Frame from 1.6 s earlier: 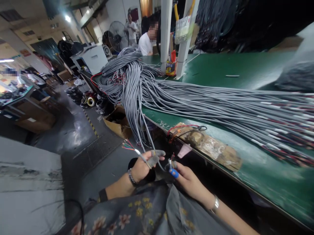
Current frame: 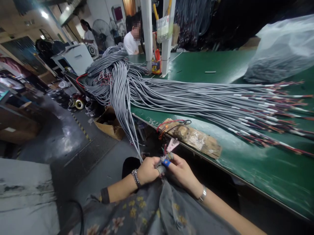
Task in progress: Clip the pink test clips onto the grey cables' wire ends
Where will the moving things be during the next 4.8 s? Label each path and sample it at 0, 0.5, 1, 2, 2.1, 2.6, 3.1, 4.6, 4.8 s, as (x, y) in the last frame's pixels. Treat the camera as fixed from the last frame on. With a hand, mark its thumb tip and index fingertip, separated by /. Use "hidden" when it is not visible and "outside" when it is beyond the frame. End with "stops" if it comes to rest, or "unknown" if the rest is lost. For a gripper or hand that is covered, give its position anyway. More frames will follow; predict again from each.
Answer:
grey multi-wire cable: (161, 166) (157, 160) (159, 160) (160, 160) (159, 160) (161, 158) (164, 157) stops
grey multi-wire cable: (160, 162) (145, 147) (149, 148) (148, 147) (146, 147) (150, 137) (154, 136) (149, 137) (150, 137)
left hand: (168, 169)/(164, 171) (163, 156)/(161, 166) (168, 159)/(163, 169) (166, 159)/(161, 168) (165, 158)/(160, 167) (167, 158)/(163, 162) (170, 157)/(165, 162) stops
right hand: (163, 160)/(164, 162) (164, 156)/(162, 158) (163, 155)/(165, 159) (164, 156)/(165, 159) (168, 154)/(168, 158) (176, 142)/(169, 147) (176, 141)/(170, 145) (177, 141)/(172, 150) (179, 141)/(172, 150)

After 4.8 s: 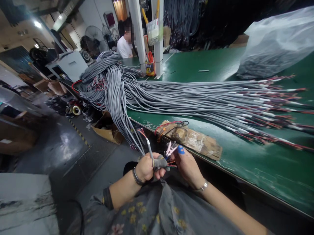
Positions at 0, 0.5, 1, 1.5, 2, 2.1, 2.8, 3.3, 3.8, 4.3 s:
grey multi-wire cable: (148, 142) (149, 142) (149, 149) (149, 146) (147, 151) (147, 150) (148, 149) (145, 152) (147, 149) (147, 149)
left hand: (168, 160)/(165, 166) (169, 161)/(165, 165) (169, 162)/(164, 170) (169, 159)/(165, 166) (166, 161)/(162, 168) (166, 159)/(162, 167) (168, 160)/(164, 166) (164, 160)/(162, 167) (165, 156)/(162, 164) (164, 155)/(162, 163)
right hand: (178, 145)/(171, 154) (174, 144)/(166, 147) (174, 146)/(168, 151) (175, 145)/(166, 149) (175, 145)/(167, 147) (175, 145)/(167, 148) (175, 143)/(166, 146) (177, 144)/(168, 146) (173, 146)/(168, 149) (173, 146)/(170, 148)

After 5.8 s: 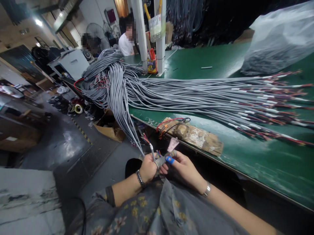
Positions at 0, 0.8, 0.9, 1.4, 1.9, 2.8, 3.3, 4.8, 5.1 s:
grey multi-wire cable: (151, 148) (145, 148) (146, 148) (150, 150) (148, 150) (148, 140) (151, 140) (150, 150) (148, 148)

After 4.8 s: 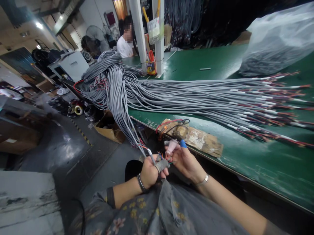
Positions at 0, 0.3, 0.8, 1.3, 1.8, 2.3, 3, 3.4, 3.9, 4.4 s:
right hand: (179, 140)/(168, 146) (176, 143)/(169, 148) (176, 144)/(169, 147) (177, 142)/(168, 146) (175, 143)/(169, 147) (178, 140)/(170, 148) (167, 161)/(167, 162) (166, 160)/(166, 162) stops

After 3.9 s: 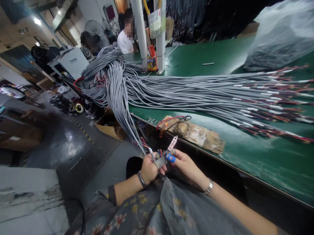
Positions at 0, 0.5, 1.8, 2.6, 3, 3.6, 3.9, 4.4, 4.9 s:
grey multi-wire cable: (150, 151) (149, 150) (148, 150) (151, 149) (152, 150) (148, 154) (142, 158) (147, 154) (147, 154)
left hand: (167, 156)/(164, 164) (167, 155)/(163, 164) (167, 155)/(165, 162) (168, 150)/(165, 158) (169, 151)/(165, 160) (168, 159)/(165, 159) (164, 162)/(166, 160) (167, 157)/(168, 155) (167, 159)/(168, 157)
right hand: (166, 156)/(166, 158) (166, 154)/(167, 158) (180, 138)/(169, 144) (179, 140)/(170, 147) (178, 138)/(168, 140) (169, 155)/(169, 159) (176, 145)/(171, 150) (179, 139)/(172, 148) (182, 137)/(169, 144)

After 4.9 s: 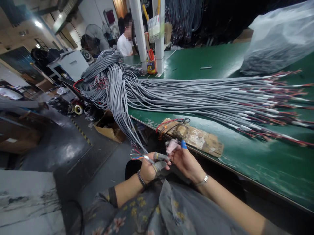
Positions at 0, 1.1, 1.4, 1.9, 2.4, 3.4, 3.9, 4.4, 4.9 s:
grey multi-wire cable: (146, 157) (164, 164) (166, 165) (169, 166) (167, 166) (164, 164) (165, 166) (163, 164) (163, 162)
left hand: (167, 162)/(167, 160) (172, 171)/(171, 174) (170, 169)/(167, 172) (177, 165)/(169, 169) (175, 165)/(168, 170) (168, 161)/(165, 170) (170, 164)/(166, 173) (168, 162)/(165, 170) (167, 159)/(163, 165)
right hand: (181, 140)/(168, 147) (167, 166)/(168, 167) (169, 163)/(171, 163) (169, 160)/(171, 162) (167, 160)/(170, 162) (171, 160)/(172, 164) (174, 154)/(174, 159) (167, 161)/(169, 164) (177, 144)/(170, 151)

